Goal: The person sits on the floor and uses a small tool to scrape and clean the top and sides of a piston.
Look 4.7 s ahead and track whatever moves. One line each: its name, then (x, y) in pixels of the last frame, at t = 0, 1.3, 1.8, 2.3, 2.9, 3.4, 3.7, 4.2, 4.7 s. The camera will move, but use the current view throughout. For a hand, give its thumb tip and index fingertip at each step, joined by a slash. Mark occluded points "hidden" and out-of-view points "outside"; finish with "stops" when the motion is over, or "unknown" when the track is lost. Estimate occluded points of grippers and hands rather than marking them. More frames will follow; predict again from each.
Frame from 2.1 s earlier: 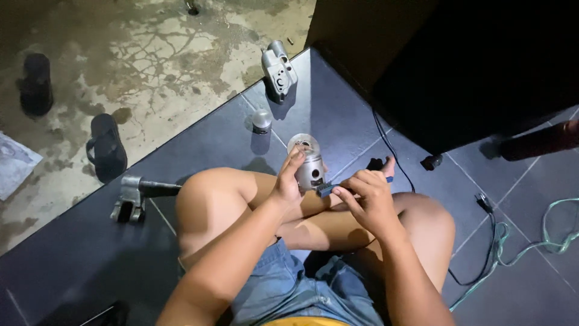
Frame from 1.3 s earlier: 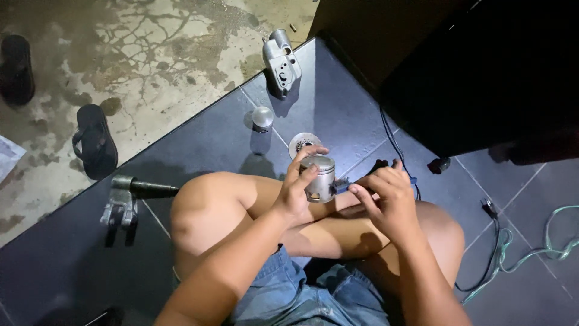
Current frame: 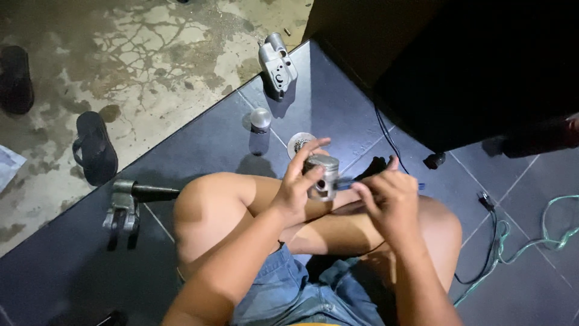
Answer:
silver metal piston: (322, 177) (334, 180) (351, 203) (371, 265) outside outside outside outside (336, 284)
blue toothbrush: (376, 185) (379, 208) (401, 239) (435, 306) outside outside outside outside (397, 282)
left hand: (320, 169)/(329, 143) (325, 167)/(338, 134) (352, 196)/(353, 155) (374, 259)/(377, 220) outside/(383, 277) outside/(363, 296) outside/(362, 297) (349, 318)/(353, 280) (329, 267)/(337, 241)
right hand: (354, 188)/(364, 186) (347, 210)/(359, 210) (364, 241)/(374, 235) (394, 312)/(409, 304) outside outside outside outside (369, 298)/(384, 285)

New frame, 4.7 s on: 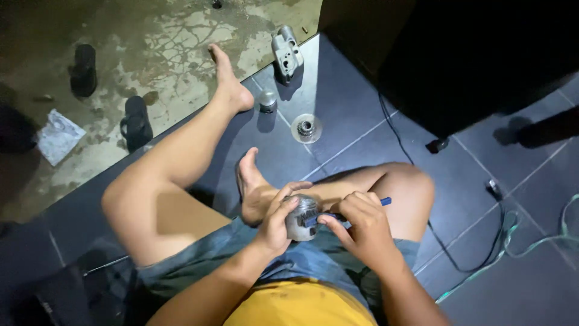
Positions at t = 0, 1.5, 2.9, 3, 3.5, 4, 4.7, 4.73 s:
silver metal piston: (302, 218) (287, 149) (290, 152) (290, 151) (290, 150) (294, 153) stops
blue toothbrush: (346, 212) (314, 144) (311, 151) (312, 147) (316, 152) (322, 147) (329, 149) (330, 147)
left hand: (295, 200)/(310, 186) (277, 141)/(289, 128) (279, 140)/(285, 128) (281, 140)/(287, 129) (276, 140)/(288, 129) (287, 140)/(296, 132) (287, 142)/(303, 133) (287, 143)/(303, 133)
right hand: (320, 222)/(335, 214) (302, 156)/(316, 153) (296, 160)/(309, 157) (300, 151)/(312, 151) (300, 157)/(314, 157) (306, 148)/(321, 150) (311, 151)/(327, 154) (311, 152)/(327, 155)

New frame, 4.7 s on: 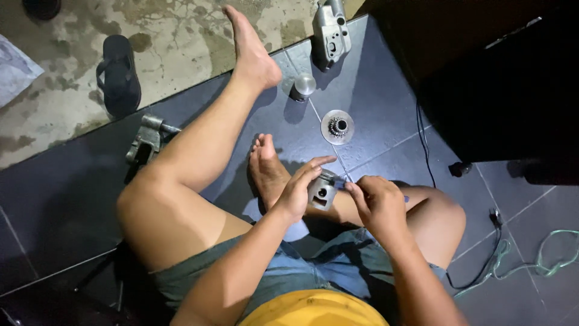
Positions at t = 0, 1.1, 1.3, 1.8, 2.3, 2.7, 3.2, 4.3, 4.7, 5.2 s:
blue toothbrush: (368, 191) (364, 193) (361, 206) (362, 200) (359, 205) (365, 190) (352, 215) (372, 188) (365, 195) (376, 191)
left hand: (316, 171)/(333, 160) (312, 169)/(332, 162) (309, 168)/(330, 161) (308, 169)/(328, 162) (310, 170)/(329, 163) (307, 171)/(327, 164) (308, 172)/(328, 167) (322, 183)/(328, 158) (320, 176)/(329, 160) (328, 181)/(329, 156)
right hand: (345, 191)/(363, 199) (346, 193)/(364, 201) (342, 206)/(358, 209) (341, 199)/(353, 205) (344, 206)/(358, 211) (346, 188)/(357, 194) (331, 217)/(348, 221) (352, 190)/(362, 194) (338, 204)/(354, 208) (353, 194)/(369, 202)

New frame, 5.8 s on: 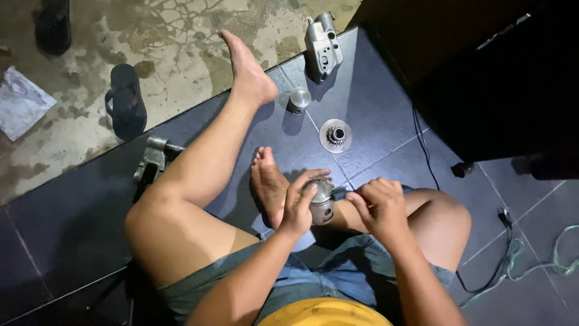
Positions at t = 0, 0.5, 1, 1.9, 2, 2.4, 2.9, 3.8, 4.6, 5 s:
silver metal piston: (320, 201) (319, 200) (317, 200) (319, 200) (321, 203) (323, 207) (325, 207) (329, 211) (325, 212) (327, 204)
blue toothbrush: (369, 193) (356, 201) (356, 202) (362, 197) (358, 202) (364, 196) (366, 208) (364, 215) (361, 209) (360, 193)
left hand: (315, 185)/(326, 173) (313, 184)/(325, 173) (306, 192)/(318, 165) (308, 191)/(321, 168) (308, 191)/(328, 179) (309, 189)/(331, 184) (318, 191)/(337, 186) (330, 201)/(339, 192) (324, 196)/(336, 191) (315, 186)/(328, 175)
right hand: (347, 197)/(359, 201) (336, 208)/(349, 209) (335, 209)/(353, 211) (346, 199)/(359, 203) (338, 208)/(355, 210) (349, 201)/(362, 205) (350, 211)/(369, 215) (348, 215)/(361, 219) (346, 209)/(358, 213) (353, 195)/(356, 195)

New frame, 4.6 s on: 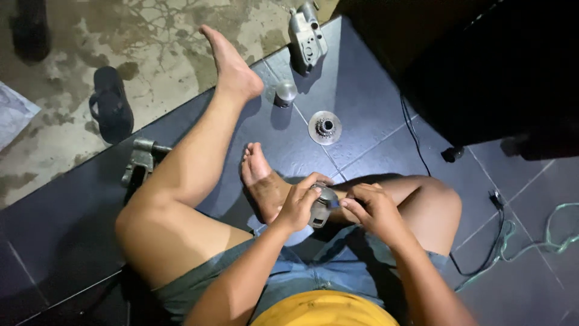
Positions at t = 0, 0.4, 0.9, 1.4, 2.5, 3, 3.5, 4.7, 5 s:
silver metal piston: (321, 206) (322, 197) (321, 196) (319, 198) (315, 196) (317, 195) (318, 200) (319, 194) (317, 194)
blue toothbrush: (356, 200) (355, 184) (353, 188) (348, 189) (348, 194) (353, 187) (359, 182) stops
left hand: (319, 189)/(330, 184) (309, 180)/(322, 167) (309, 180)/(319, 164) (308, 183)/(321, 166) (306, 181)/(316, 164) (299, 174)/(315, 165) (306, 177)/(321, 168) (312, 183)/(311, 158) (306, 184)/(313, 162)
right hand: (342, 202)/(354, 204) (348, 187)/(351, 187) (337, 195)/(347, 198) (334, 198)/(342, 198) (329, 201)/(337, 199) (336, 196)/(346, 196) (344, 192)/(354, 193) stops

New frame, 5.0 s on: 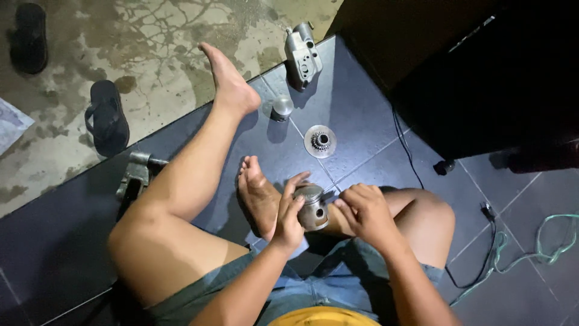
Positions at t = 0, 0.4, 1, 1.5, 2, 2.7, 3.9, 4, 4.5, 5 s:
blue toothbrush: (351, 193) (345, 201) (344, 208) (355, 198) (351, 197) (353, 198) (351, 198) (346, 209) (352, 198) (346, 207)
left hand: (300, 197)/(307, 175) (305, 198)/(306, 166) (303, 199)/(308, 171) (307, 197)/(306, 169) (307, 195)/(311, 176) (307, 199)/(317, 179) (308, 203)/(312, 172) stops
right hand: (335, 205)/(347, 206) (328, 210)/(338, 209) (326, 215)/(332, 211) (337, 206)/(346, 206) (335, 206)/(348, 208) (339, 206)/(347, 207) (337, 209)/(343, 207) (330, 217)/(341, 216) (337, 210)/(350, 214) (328, 218)/(337, 219)

